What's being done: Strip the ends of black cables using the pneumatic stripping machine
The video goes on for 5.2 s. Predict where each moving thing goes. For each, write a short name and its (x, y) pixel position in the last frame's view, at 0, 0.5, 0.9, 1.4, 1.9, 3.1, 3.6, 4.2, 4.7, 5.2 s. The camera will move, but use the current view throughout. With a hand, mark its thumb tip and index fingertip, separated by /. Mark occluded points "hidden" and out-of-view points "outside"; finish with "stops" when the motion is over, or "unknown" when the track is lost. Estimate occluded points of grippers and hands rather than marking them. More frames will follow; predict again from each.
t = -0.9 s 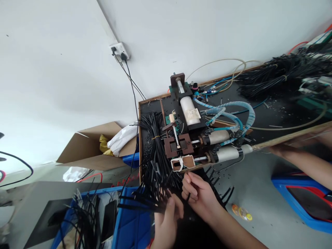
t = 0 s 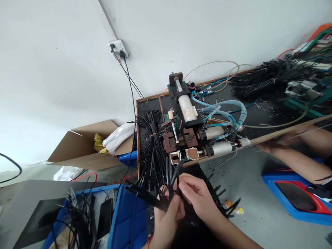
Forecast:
bundle of black cables: (162, 203) (152, 204) (155, 202) (156, 200) (160, 207) hidden hidden (166, 208) (168, 198) (168, 200)
left hand: (177, 193)/(171, 198) (162, 192)/(171, 201) (166, 189)/(175, 204) (171, 187)/(175, 197) (176, 195)/(174, 201) unknown
right hand: (179, 181)/(175, 193) (186, 170)/(187, 179) (186, 168)/(188, 176) (186, 167)/(187, 175) (197, 184)/(196, 188) (185, 164)/(187, 174) (185, 165)/(186, 176) (209, 192)/(213, 203) (183, 178)/(188, 184) (214, 169)/(230, 185)

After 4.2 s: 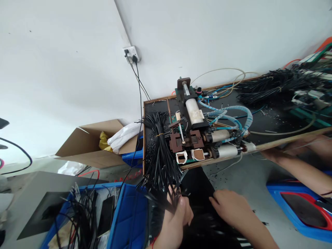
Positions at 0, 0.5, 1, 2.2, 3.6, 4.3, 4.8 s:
bundle of black cables: (170, 205) (173, 197) (173, 198) (150, 202) (153, 199) (180, 194) (171, 191)
left hand: (181, 196)/(185, 194) (186, 189)/(180, 194) (187, 190)/(182, 196) (161, 192)/(166, 193) (167, 188)/(166, 193) (194, 185)/(190, 192) (179, 181)/(185, 191)
right hand: (212, 195)/(216, 207) (188, 177)/(193, 183) (218, 172)/(234, 189) (192, 165)/(192, 175) (187, 163)/(186, 174) (219, 172)/(218, 176) (194, 170)/(190, 181)

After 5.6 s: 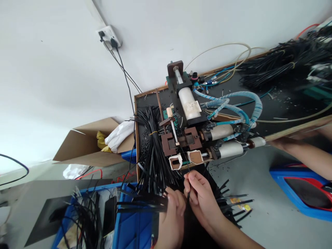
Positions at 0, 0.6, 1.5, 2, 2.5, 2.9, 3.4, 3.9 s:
bundle of black cables: (161, 204) (157, 205) (161, 213) (157, 226) (164, 213) (165, 212) (168, 215) (169, 208)
right hand: (189, 172)/(185, 179) (186, 172)/(181, 179) (183, 187)/(178, 192) (189, 177)/(190, 189) (189, 172)/(191, 180) (187, 172)/(189, 182) (209, 183)/(215, 193) (189, 191)/(185, 193)

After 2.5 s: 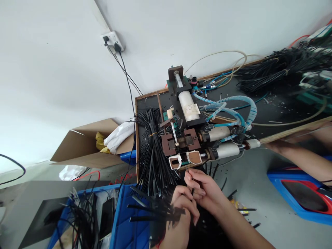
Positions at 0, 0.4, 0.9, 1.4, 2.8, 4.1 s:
bundle of black cables: (163, 212) (164, 210) (167, 214) (168, 207) (156, 203) (158, 204)
left hand: (183, 206)/(196, 217) (178, 202)/(195, 217) (179, 203)/(186, 218) (179, 201)/(188, 214) (166, 195)/(176, 218) (169, 194)/(180, 216)
right hand: (188, 171)/(189, 180) (186, 171)/(187, 181) (208, 184)/(213, 194) (188, 189)/(184, 191) (190, 172)/(192, 185) (187, 170)/(193, 181)

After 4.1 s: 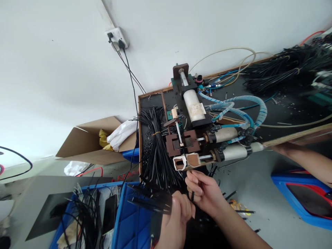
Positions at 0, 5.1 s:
bundle of black cables: (162, 205) (176, 231)
left hand: (173, 195)/(183, 218) (115, 205)/(110, 207)
right hand: (191, 171)/(197, 182) (203, 208)/(217, 234)

